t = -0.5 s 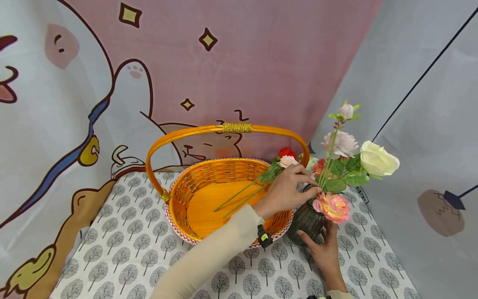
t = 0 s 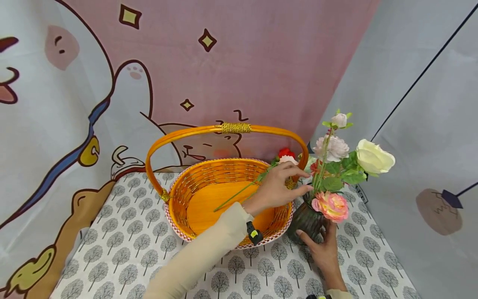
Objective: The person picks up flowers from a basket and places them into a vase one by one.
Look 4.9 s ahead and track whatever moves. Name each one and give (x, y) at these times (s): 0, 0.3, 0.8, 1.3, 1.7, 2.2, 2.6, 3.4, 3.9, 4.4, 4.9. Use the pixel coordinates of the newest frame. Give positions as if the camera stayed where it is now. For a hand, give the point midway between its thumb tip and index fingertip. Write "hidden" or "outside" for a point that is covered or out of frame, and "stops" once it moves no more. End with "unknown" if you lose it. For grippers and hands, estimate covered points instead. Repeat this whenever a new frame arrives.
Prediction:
peach peony spray: (288, 160) (288, 160) (288, 160) (286, 165) (285, 165) (283, 163) (282, 162) (278, 157) (272, 152) (267, 149) (267, 153)
left hand: (317, 184) (304, 179) (277, 177) (267, 189) (265, 191) (264, 188) (264, 185) (263, 184) (261, 182) (260, 180) (258, 185)

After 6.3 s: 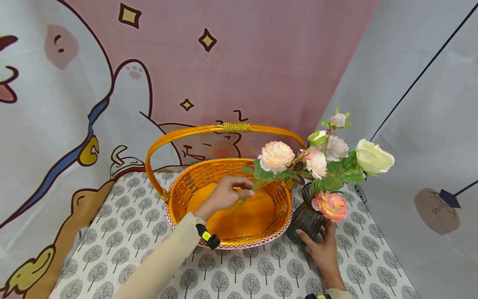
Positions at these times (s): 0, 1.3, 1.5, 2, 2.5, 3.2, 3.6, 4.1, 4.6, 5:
peach peony spray: (280, 164) (339, 116) (353, 106) (364, 107) (356, 121) (363, 135) (363, 137) (357, 158) (353, 169) (347, 171)
left hand: (261, 192) (314, 162) (325, 154) (341, 151) (339, 161) (341, 171) (341, 173) (334, 186) (329, 191) (324, 191)

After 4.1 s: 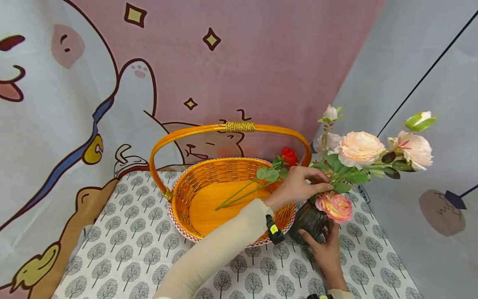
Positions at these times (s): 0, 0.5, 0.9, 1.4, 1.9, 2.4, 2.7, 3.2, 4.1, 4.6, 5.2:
peach peony spray: (361, 158) (356, 168) (351, 171) stops
left hand: (338, 186) (333, 190) (327, 190) (324, 189) (309, 186) (286, 179) (276, 176) (260, 177) (255, 183) (252, 181) (252, 187)

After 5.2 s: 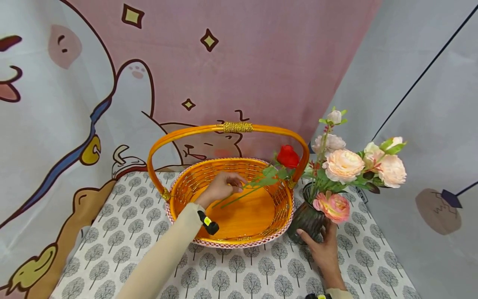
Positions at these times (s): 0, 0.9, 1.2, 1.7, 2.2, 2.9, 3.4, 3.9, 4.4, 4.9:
red rose: (280, 168) (303, 164) (310, 150) (315, 119) (317, 99) (320, 91) (319, 94) (315, 109) (320, 126) (315, 131)
left hand: (250, 188) (270, 187) (280, 181) (291, 167) (303, 154) (317, 147) (319, 148) (319, 158) (321, 173) (320, 175)

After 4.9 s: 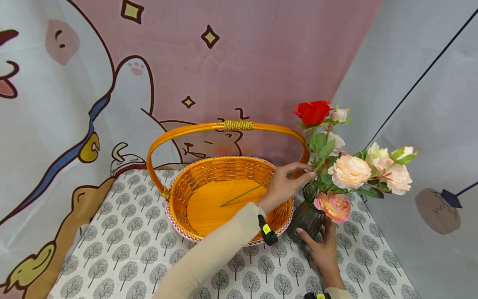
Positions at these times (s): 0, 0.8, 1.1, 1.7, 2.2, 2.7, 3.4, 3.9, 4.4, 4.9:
red rose: (316, 130) (316, 145) stops
light green rose: (259, 187) (259, 187) (259, 187) (259, 187) (259, 187) (283, 176) (284, 173) (285, 169) stops
left hand: (320, 174) (316, 187) (316, 187) (311, 182) (292, 179) (276, 182) (270, 186) (269, 184) (267, 184) (262, 188)

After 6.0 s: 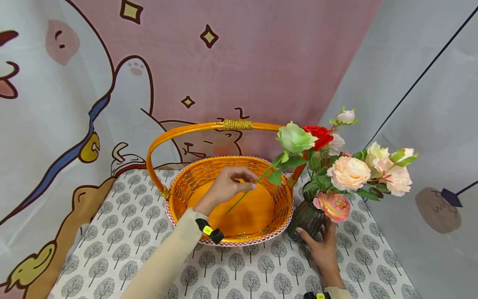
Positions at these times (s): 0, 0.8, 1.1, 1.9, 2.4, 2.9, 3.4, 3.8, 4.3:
light green rose: (281, 159) (308, 125) (323, 112) (313, 84) (314, 105) (311, 123) stops
left hand: (263, 184) (291, 163) (302, 155) (312, 134) (316, 151) (315, 164) stops

